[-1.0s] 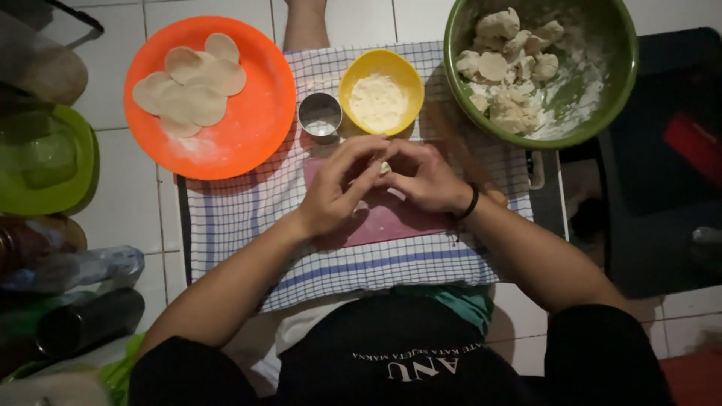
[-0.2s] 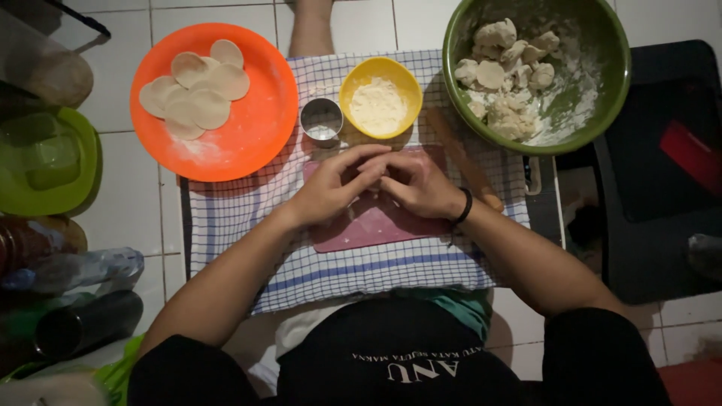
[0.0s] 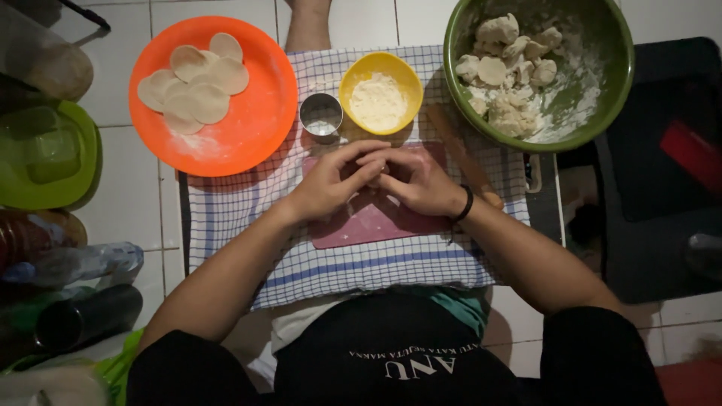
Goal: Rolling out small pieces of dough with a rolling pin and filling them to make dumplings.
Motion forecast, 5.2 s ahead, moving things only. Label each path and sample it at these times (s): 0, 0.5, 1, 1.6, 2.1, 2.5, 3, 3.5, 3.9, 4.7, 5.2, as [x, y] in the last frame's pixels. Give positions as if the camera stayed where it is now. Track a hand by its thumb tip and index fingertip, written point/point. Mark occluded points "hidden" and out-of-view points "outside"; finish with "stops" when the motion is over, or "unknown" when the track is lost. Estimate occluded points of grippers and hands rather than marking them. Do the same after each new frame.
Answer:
small piece of dough: [381, 169] [379, 172] [379, 172] [377, 172] [381, 171] [376, 168] [372, 176] stops
left hand: [377, 170]/[389, 145] [374, 169]/[386, 146] [373, 168]/[386, 149] [372, 167]/[385, 146] [378, 173]/[389, 149] [371, 164]/[386, 150] [368, 159]/[387, 149] stops
right hand: [373, 181]/[361, 167] [369, 187]/[363, 172] [370, 182]/[363, 173] [371, 189]/[365, 169] [372, 176]/[370, 176] [371, 186]/[365, 173] [372, 190]/[365, 168] [369, 199]/[366, 180] [368, 196]/[363, 178] [370, 187]/[359, 174] [370, 181]/[357, 171]

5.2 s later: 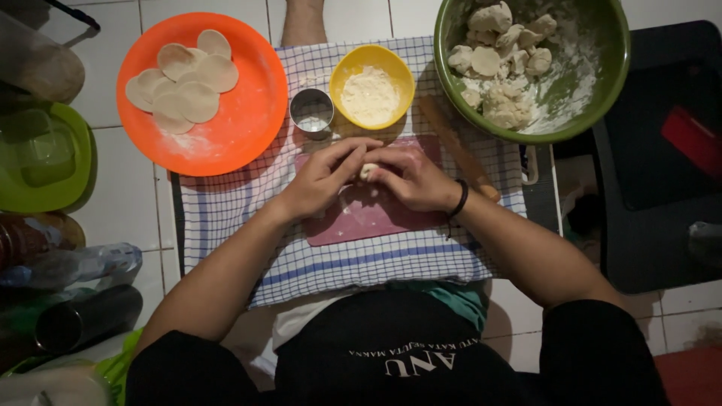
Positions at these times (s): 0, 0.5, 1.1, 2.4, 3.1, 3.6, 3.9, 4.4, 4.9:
left hand: [361, 151]/[381, 145] [361, 153]/[381, 145] [361, 150]/[381, 141] [346, 142]/[372, 133] [365, 159]/[373, 133] [363, 156]/[376, 137] [364, 155]/[378, 140] [366, 160]/[377, 139] [359, 153]/[376, 144]
right hand: [367, 176]/[354, 167] [368, 168]/[353, 167] [359, 188]/[361, 179] [363, 178]/[360, 168] [357, 188]/[351, 157] [362, 177]/[363, 177] [357, 183]/[371, 183] [359, 185]/[355, 178] [355, 191]/[352, 175]

